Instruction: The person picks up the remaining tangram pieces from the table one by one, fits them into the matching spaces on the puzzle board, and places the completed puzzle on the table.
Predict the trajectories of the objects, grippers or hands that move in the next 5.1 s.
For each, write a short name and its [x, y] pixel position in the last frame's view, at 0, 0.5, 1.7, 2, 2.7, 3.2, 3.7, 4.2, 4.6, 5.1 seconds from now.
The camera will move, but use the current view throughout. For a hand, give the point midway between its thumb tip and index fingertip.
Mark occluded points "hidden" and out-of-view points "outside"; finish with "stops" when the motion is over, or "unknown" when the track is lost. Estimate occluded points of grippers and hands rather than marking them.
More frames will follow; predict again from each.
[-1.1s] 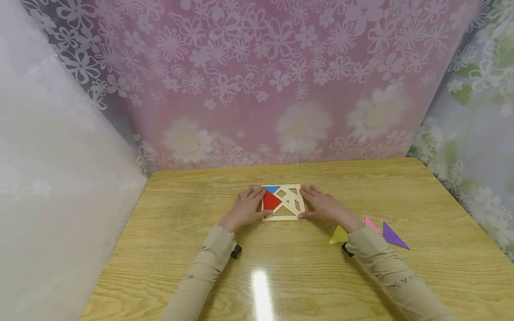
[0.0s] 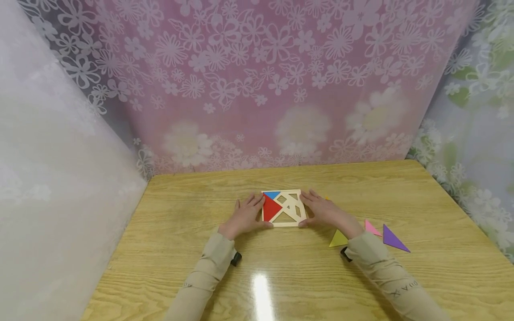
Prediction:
wooden tangram puzzle board: [284, 208] [284, 212] [286, 222] [287, 225] [289, 230] stops
right hand: [304, 209] [305, 213] [307, 224] [308, 227] [310, 233] [310, 234] [310, 235] [310, 234] [310, 235] [323, 220]

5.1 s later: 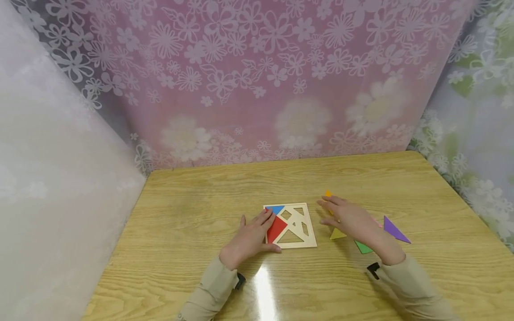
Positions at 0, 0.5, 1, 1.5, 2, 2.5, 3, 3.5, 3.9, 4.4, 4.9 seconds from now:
large yellow triangle piece: [342, 232] [342, 232] [343, 227] [341, 225] [324, 214] [313, 217] [299, 228] [291, 234] stops
right hand: [324, 212] [345, 227] [345, 225] [347, 215] [333, 206] [319, 207] [304, 217] [295, 225] [294, 227] [295, 229] [294, 225]

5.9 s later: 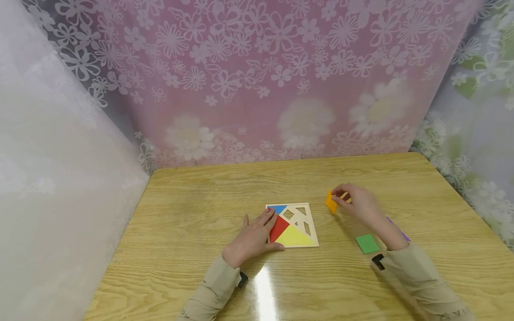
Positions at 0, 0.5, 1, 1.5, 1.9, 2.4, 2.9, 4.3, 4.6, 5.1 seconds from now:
orange parallelogram piece: [332, 202] [331, 201] [330, 199] [327, 201] [325, 204] [319, 208] [311, 213] [308, 228] stops
right hand: [337, 197] [334, 197] [333, 200] [331, 200] [325, 195] [321, 197] [314, 203] [308, 220] [307, 219] [305, 211]

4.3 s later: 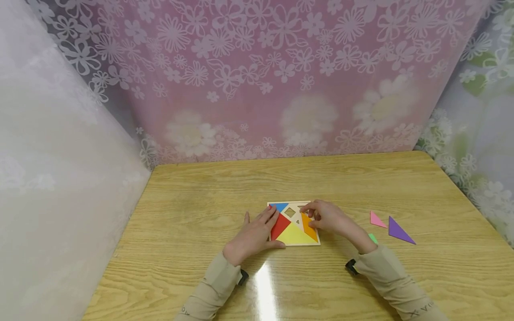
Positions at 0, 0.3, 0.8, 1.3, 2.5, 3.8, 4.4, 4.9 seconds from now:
green square piece: [373, 239] [373, 239] [373, 239] [373, 239] [369, 244] [352, 221] [336, 212] [322, 208]
right hand: [310, 218] [309, 217] [307, 209] [335, 203] [369, 244] [353, 212] [341, 206] [328, 201]

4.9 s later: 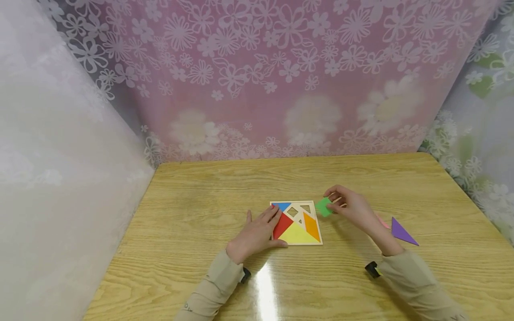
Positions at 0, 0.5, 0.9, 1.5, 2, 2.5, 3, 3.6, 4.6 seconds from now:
green square piece: [325, 208] [309, 206] [301, 207] [294, 211] stops
right hand: [331, 201] [315, 200] [308, 202] [301, 206] [299, 206] [298, 203] [316, 194] [353, 197] [382, 220]

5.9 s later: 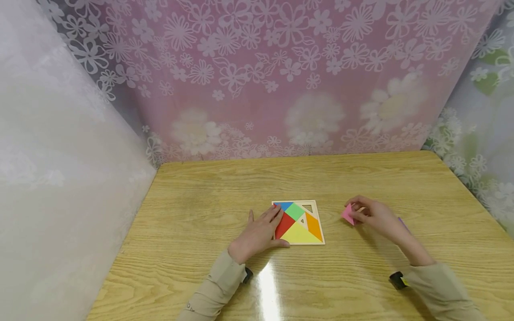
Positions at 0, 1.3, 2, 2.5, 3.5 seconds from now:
small pink triangle piece: [349, 214] [326, 212] [313, 216] [305, 216] [303, 220]
right hand: [352, 210] [331, 206] [318, 210] [312, 212] [308, 215]

